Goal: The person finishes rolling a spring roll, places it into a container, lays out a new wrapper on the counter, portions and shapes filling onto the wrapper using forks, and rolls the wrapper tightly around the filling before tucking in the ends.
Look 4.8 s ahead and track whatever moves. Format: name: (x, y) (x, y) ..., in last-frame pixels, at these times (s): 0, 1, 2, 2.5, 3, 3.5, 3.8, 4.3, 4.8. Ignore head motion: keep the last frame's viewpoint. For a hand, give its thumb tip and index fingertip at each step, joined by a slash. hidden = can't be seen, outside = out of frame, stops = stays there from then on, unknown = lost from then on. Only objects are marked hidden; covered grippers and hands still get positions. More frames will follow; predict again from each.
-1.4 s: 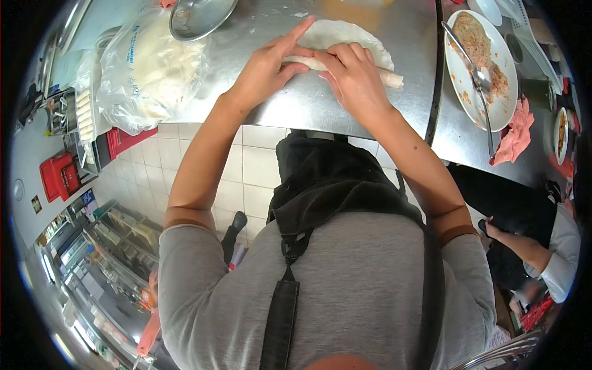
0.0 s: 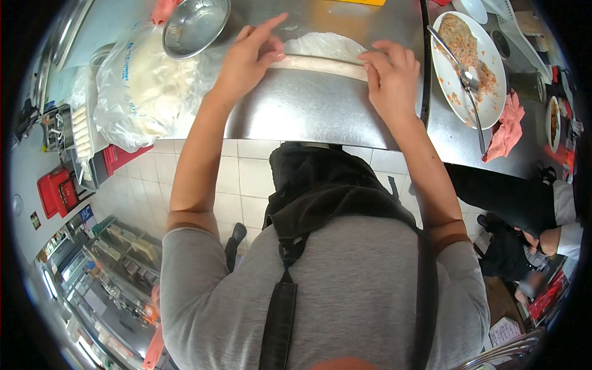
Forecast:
white spring roll: (320, 64) (335, 67) (328, 50) (330, 40) (344, 30) (392, 29) (412, 62) (411, 98) (406, 100)
left hand: (276, 52)/(286, 15) (313, 71)/(320, 25) (307, 53)/(315, 5) (319, 42)/outside (328, 29)/outside (373, 81)/(367, 40) (345, 85)/(352, 53) (398, 90)/(410, 75) (377, 122)/(420, 110)
right hand: (368, 64)/(364, 53) (332, 69)/(323, 61) (339, 64)/(332, 50) (341, 53)/(332, 35) (365, 46)/(351, 15) (375, 27)/outside (355, 55)/(383, 73) (349, 106)/(351, 87) (351, 104)/(355, 85)

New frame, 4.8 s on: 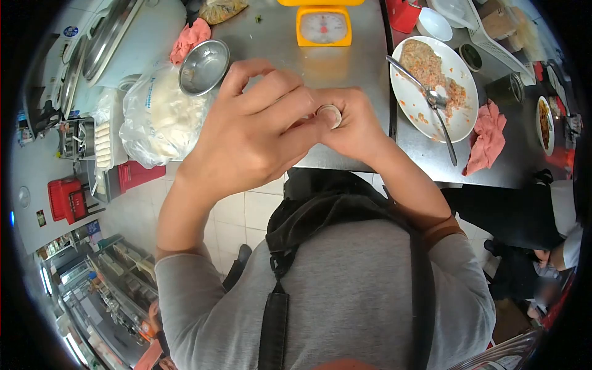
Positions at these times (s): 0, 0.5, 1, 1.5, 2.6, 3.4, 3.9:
white spring roll: (328, 117) (326, 129) (340, 131) (356, 126) (292, 103) (210, 140) (177, 151)
left hand: (298, 133)/(322, 119) (320, 124)/(328, 119) (297, 143)/(336, 137) (313, 142)/(319, 91) (226, 113)/(261, 75) (183, 147)/(188, 142) (167, 149)/(163, 132)
right hand: (294, 126)/(299, 113) (284, 139)/(291, 124) (297, 153)/(303, 139) (297, 147)/(326, 143) (261, 139)/(272, 127) (193, 144)/(206, 141) (154, 155)/(169, 153)

